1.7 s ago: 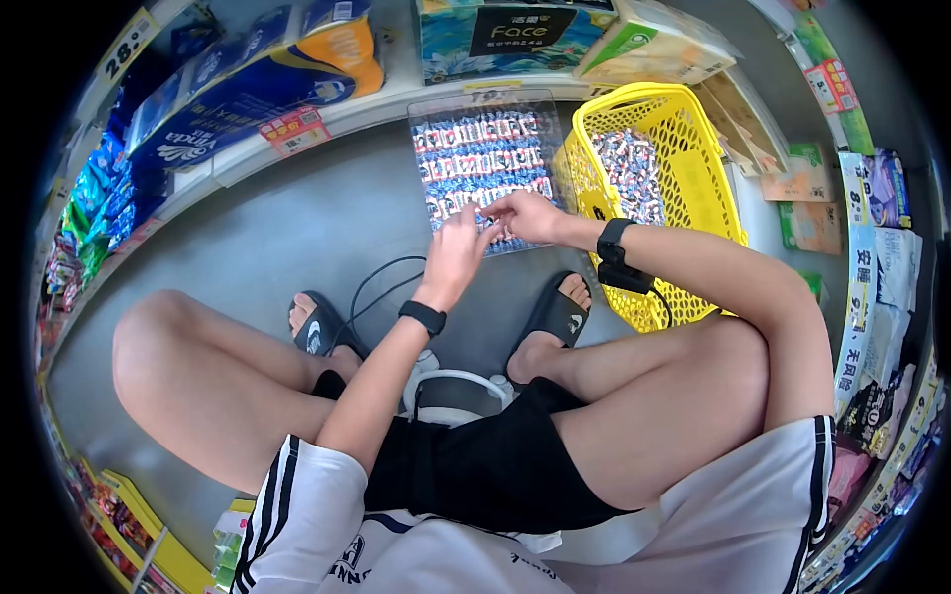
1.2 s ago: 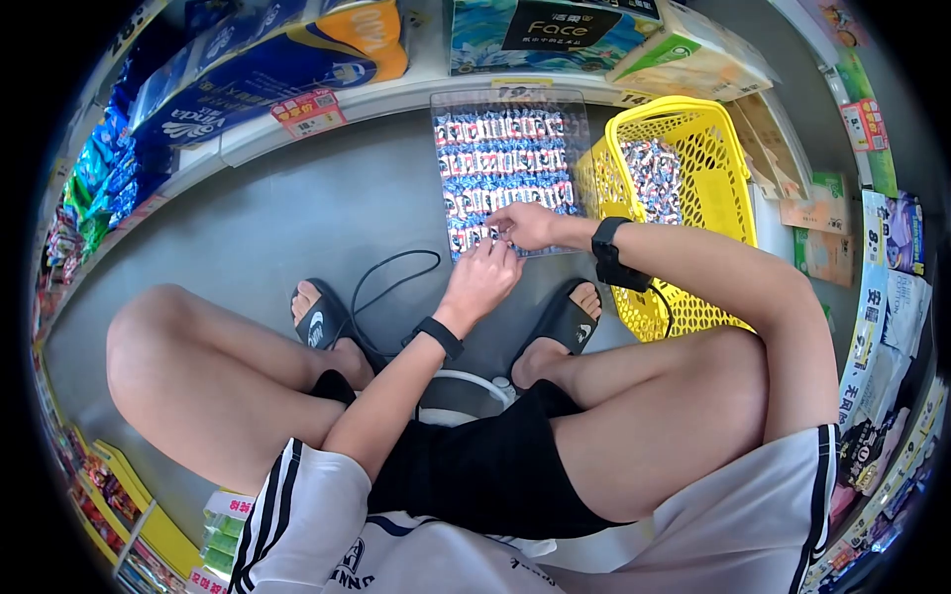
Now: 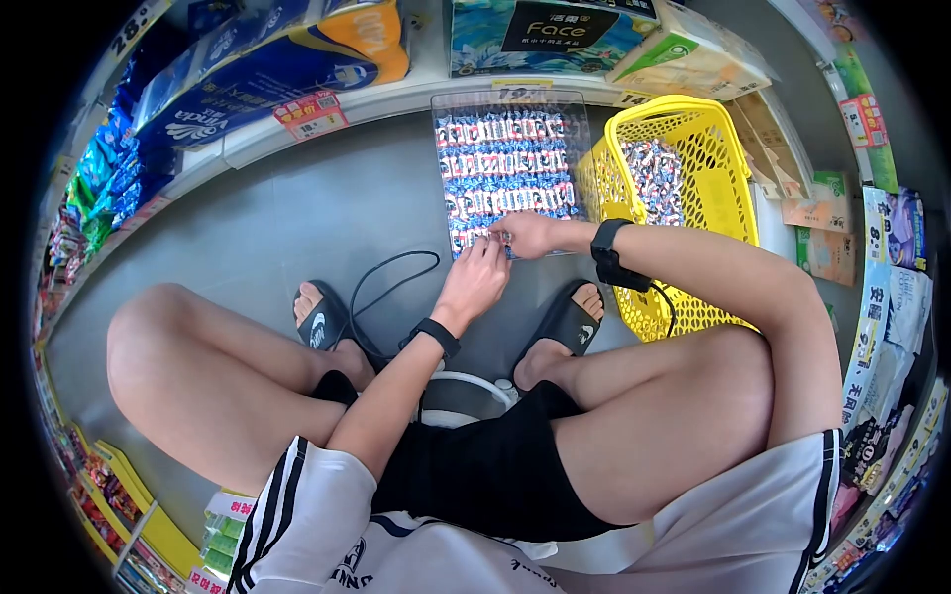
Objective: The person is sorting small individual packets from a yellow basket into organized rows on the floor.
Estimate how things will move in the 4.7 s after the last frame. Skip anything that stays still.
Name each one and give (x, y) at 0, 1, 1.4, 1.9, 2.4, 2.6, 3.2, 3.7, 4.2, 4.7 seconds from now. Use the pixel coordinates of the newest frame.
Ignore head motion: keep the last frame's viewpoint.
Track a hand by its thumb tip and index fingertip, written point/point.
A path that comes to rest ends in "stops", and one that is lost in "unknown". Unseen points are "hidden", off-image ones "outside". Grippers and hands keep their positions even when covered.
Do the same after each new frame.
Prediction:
left hand: (505, 262)/(495, 246) (641, 255)/(643, 246) (684, 220)/(701, 217) (666, 219)/(662, 215) (655, 224)/(651, 217) (648, 226)/(636, 218) (642, 229)/(636, 223) (661, 232)/(656, 223) (652, 215)/(659, 212) (654, 207)/(668, 204)
right hand: (504, 243)/(494, 238) (645, 150)/(634, 141) (671, 211)/(669, 197) (675, 245)/(659, 223) (666, 249)/(649, 229) (663, 248)/(648, 229) (653, 243)/(646, 236) (661, 247)/(657, 241) (691, 237)/(669, 217) (695, 218)/(688, 205)

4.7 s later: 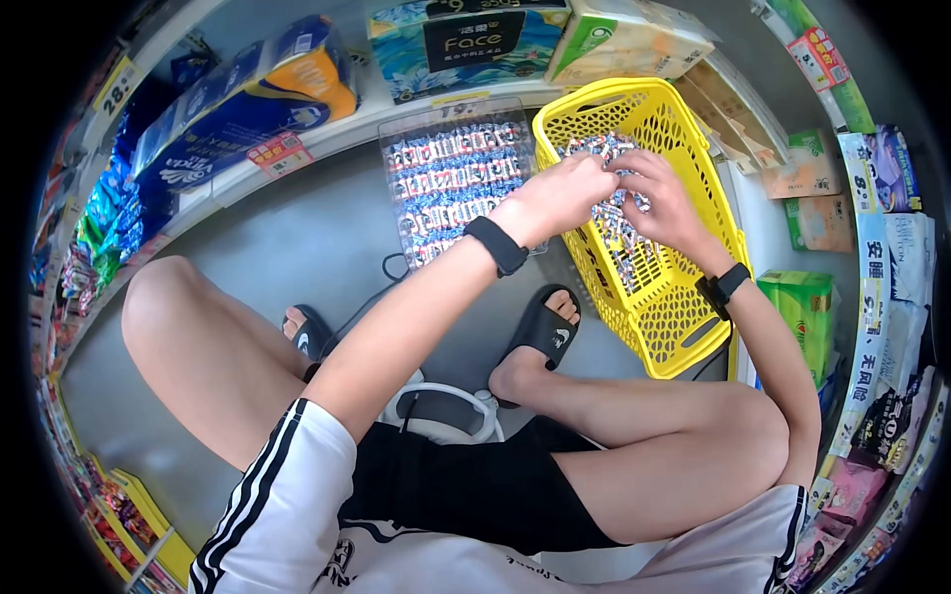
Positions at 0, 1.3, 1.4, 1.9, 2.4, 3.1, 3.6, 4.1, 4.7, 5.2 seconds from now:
small bunch of blue-and-white wrapped candies: (618, 177) (466, 232) (466, 228) (470, 236) (462, 237) (456, 243) stops
left hand: (588, 191)/(603, 185) (453, 243)/(458, 223) (455, 245)/(459, 224) (465, 248)/(456, 231) (459, 248)/(452, 243) (455, 263)/(454, 248) (459, 280)/(456, 261) stops
right hand: (635, 193)/(623, 181) (474, 232)/(496, 235) (473, 232)/(489, 236) (475, 224)/(490, 236) (481, 239)/(463, 222) (479, 242)/(449, 235) (473, 243)/(451, 237) (477, 244)/(456, 236) stops

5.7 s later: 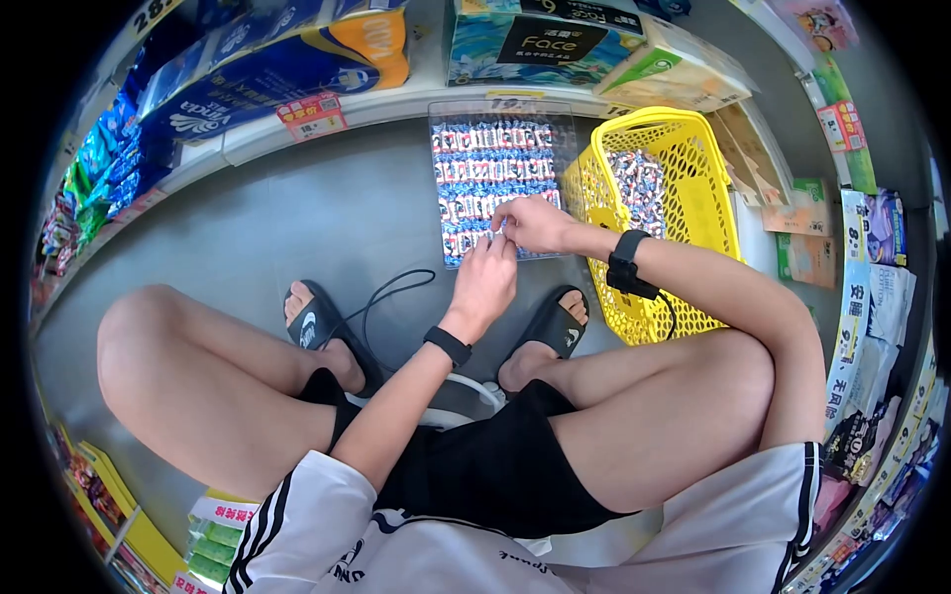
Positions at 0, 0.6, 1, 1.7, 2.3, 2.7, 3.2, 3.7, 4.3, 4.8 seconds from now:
small bunch of blue-and-white wrapped candies: hidden hidden hidden hidden hidden hidden hidden (673, 214) (684, 214) (602, 182)
left hand: (504, 264)/(506, 246) (603, 262)/(625, 235) (661, 244)/(660, 242) (651, 217)/(650, 215) (649, 234)/(642, 230) (630, 235)/(623, 228) (640, 236)/(635, 231) (658, 229)/(654, 224) (659, 228)/(665, 221) (589, 203)/(609, 191)
right hand: (510, 225)/(499, 226) (642, 167)/(635, 164) (637, 229)/(637, 230) (638, 252)/(627, 232) (652, 258)/(644, 247) (647, 251)/(640, 241) (652, 243)/(645, 234) (668, 223)/(661, 213) (678, 215)/(673, 203) (616, 187)/(607, 176)

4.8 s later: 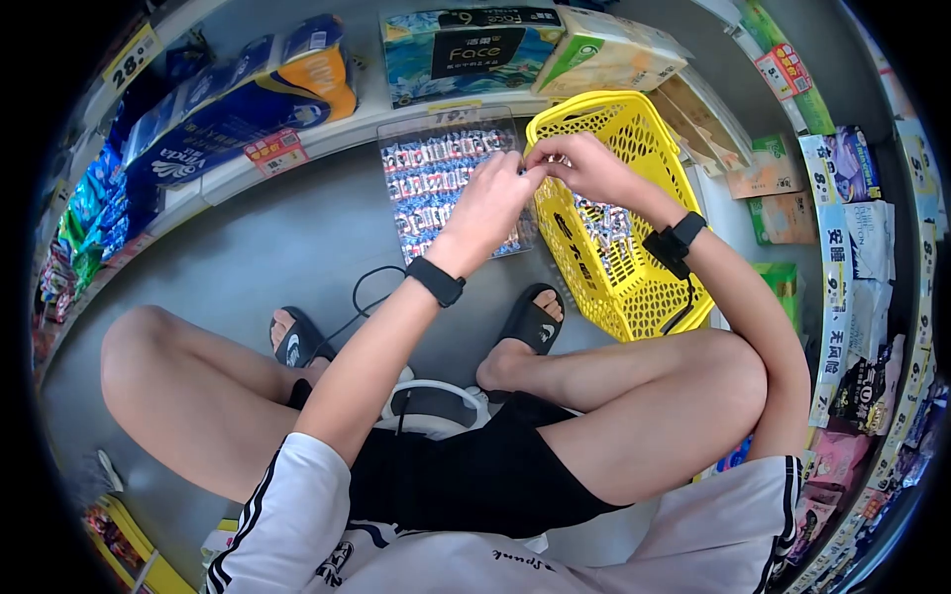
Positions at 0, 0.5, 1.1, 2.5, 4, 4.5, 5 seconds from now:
small bunch of blue-and-white wrapped candies: (529, 166) (489, 180) (486, 199) (467, 229) (455, 243) (457, 242) hidden
left hand: (518, 188)/(536, 173) (481, 193)/(479, 169) (479, 205)/(481, 197) (468, 234)/(455, 207) (475, 269)/(461, 251) (475, 267)/(463, 252) (502, 225)/(498, 207)
right hand: (544, 169)/(534, 160) (501, 185)/(500, 174) (497, 190)/(498, 184) (484, 231)/(464, 225) (492, 248)/(454, 238) (484, 250)/(452, 240) (509, 167)/(480, 164)

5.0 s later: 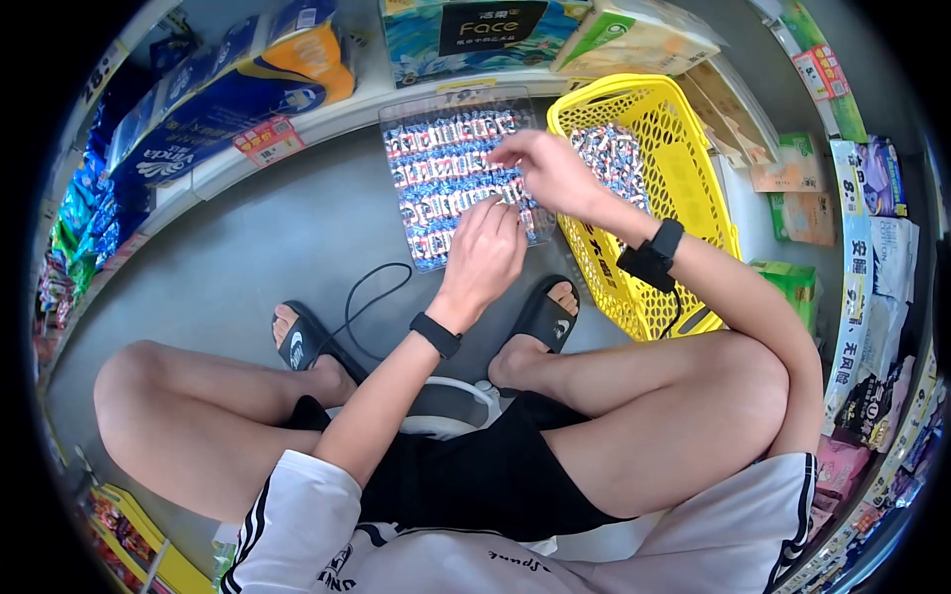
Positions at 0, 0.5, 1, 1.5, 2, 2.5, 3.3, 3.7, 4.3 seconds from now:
small bunch of blue-and-white wrapped candies: hidden hidden hidden hidden hidden hidden (624, 148) (613, 148) (535, 192)
left hand: (520, 223)/(516, 204) (628, 226)/(639, 206) (619, 217)/(615, 216) (619, 179)/(616, 177) (599, 162)/(597, 154) (593, 155)/(593, 151) (606, 152)/(604, 148) (608, 142)/(613, 129) (538, 200)/(532, 181)
right hand: (529, 158)/(496, 154) (646, 173)/(632, 163) (607, 221)/(603, 208) (625, 208)/(615, 191) (617, 199)/(599, 175) (612, 190)/(600, 171) (628, 162)/(617, 158) (623, 157)/(617, 155) (549, 189)/(550, 176)

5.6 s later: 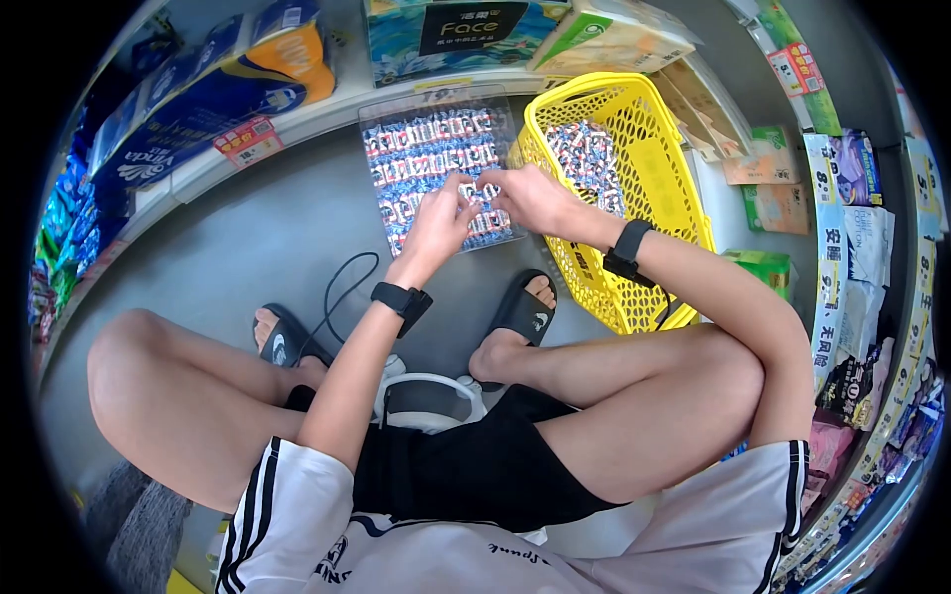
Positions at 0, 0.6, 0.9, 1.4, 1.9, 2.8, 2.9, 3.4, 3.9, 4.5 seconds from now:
small bunch of blue-and-white wrapped candies: (475, 195) (459, 208) (455, 221) (452, 231) (453, 228) (453, 231) (452, 229) hidden hidden hidden
left hand: (475, 204)/(471, 183) (465, 218)/(451, 192) (458, 233)/(447, 215) (465, 260)/(457, 238) (461, 260)/(455, 234) (462, 254)/(457, 235) (464, 250)/(459, 231) (522, 215)/(526, 185) (616, 199)/(631, 180) (587, 187)/(589, 186)
right hand: (500, 197)/(490, 183) (475, 218)/(456, 208) (467, 223)/(450, 215) (467, 230)/(446, 221) (468, 228)/(446, 219) (465, 238)/(453, 234) (462, 236)/(448, 228) (532, 179)/(514, 170) (617, 174)/(609, 167) (604, 206)/(594, 198)

